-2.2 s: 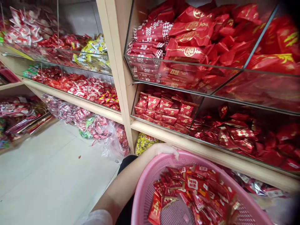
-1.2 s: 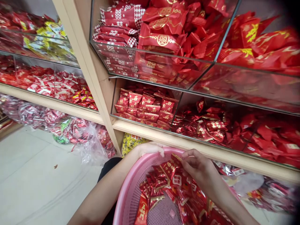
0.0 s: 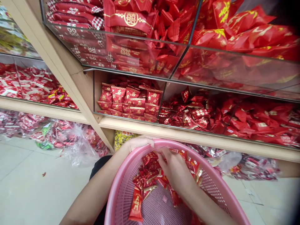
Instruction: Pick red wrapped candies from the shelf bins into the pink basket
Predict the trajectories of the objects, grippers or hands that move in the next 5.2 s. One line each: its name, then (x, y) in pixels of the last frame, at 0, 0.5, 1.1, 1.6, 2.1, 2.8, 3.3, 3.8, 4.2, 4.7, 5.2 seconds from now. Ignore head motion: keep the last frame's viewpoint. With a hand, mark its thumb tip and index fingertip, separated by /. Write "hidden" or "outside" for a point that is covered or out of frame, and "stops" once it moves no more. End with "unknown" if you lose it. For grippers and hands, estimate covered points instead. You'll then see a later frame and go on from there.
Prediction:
pink plastic basket: (170, 189) (173, 197) (173, 199) (171, 199) (170, 188) (170, 193) (171, 196) (166, 181) (170, 171) (170, 169) hidden
long red candy packet with gold lettering: (136, 204) (136, 204) (136, 198) (156, 221) outside outside outside hidden hidden hidden hidden
small red and gold wrapped candy: hidden hidden hidden hidden hidden hidden hidden hidden hidden (209, 108) (199, 145)
right hand: (162, 154)/(157, 155) outside/(140, 221) (137, 214)/(137, 207) outside unknown

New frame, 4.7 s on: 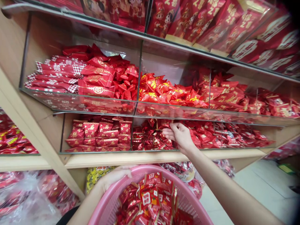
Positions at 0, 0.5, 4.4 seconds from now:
pink plastic basket: (150, 200) hidden (149, 207)
small red and gold wrapped candy: (168, 133) (164, 166) hidden
right hand: (170, 124)/(171, 126) (174, 171)/(173, 172) (155, 130)/(156, 130)

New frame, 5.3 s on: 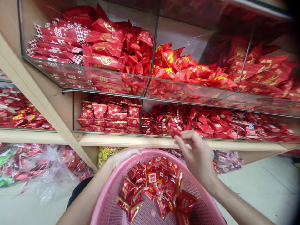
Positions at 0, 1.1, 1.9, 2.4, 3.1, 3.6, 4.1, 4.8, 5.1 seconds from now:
pink plastic basket: (155, 193) (151, 193) (151, 185) (154, 183) (156, 186) (155, 189) (155, 192) (155, 197) (154, 199)
small red and gold wrapped candy: hidden hidden hidden hidden (161, 121) (159, 144) (150, 168) (152, 183) (151, 187)
right hand: (179, 139)/(179, 141) (144, 168)/(134, 173) (145, 165)/(136, 163) (166, 126)/(160, 124) (161, 119)/(159, 120) (171, 146)/(170, 153) (160, 169)/(162, 177) (153, 194)/(151, 179) (155, 200)/(151, 177)

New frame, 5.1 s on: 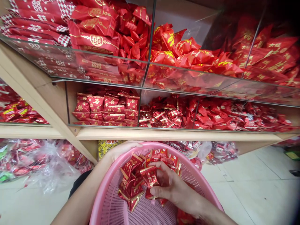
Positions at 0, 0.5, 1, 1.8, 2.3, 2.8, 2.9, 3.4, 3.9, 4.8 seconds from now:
pink plastic basket: (154, 189) (156, 190) (157, 193) (157, 193) (155, 188) (155, 179) (155, 179) (154, 177) (152, 178) (153, 182)
small red and gold wrapped candy: (150, 178) (155, 203) (149, 203) (147, 201) (151, 200) hidden hidden hidden hidden hidden
small red and gold wrapped candy: hidden hidden hidden hidden hidden (161, 117) (160, 117) (160, 121) (160, 139) (150, 157)
left hand: (142, 147)/(148, 144) (144, 147)/(150, 143) (143, 146)/(148, 143) (142, 146)/(147, 143) (142, 146)/(148, 144) (142, 146)/(149, 144) (142, 146)/(149, 144) (142, 145)/(148, 144) (143, 147)/(148, 145) (143, 155)/(141, 153)
right hand: (154, 190)/(150, 168) (161, 222)/(156, 195) (160, 214)/(150, 195) (150, 204)/(150, 193) (159, 184)/(162, 186) (165, 118)/(172, 126) (161, 120)/(171, 127) (160, 118)/(169, 125) (169, 139)/(167, 142) (157, 154)/(160, 162)

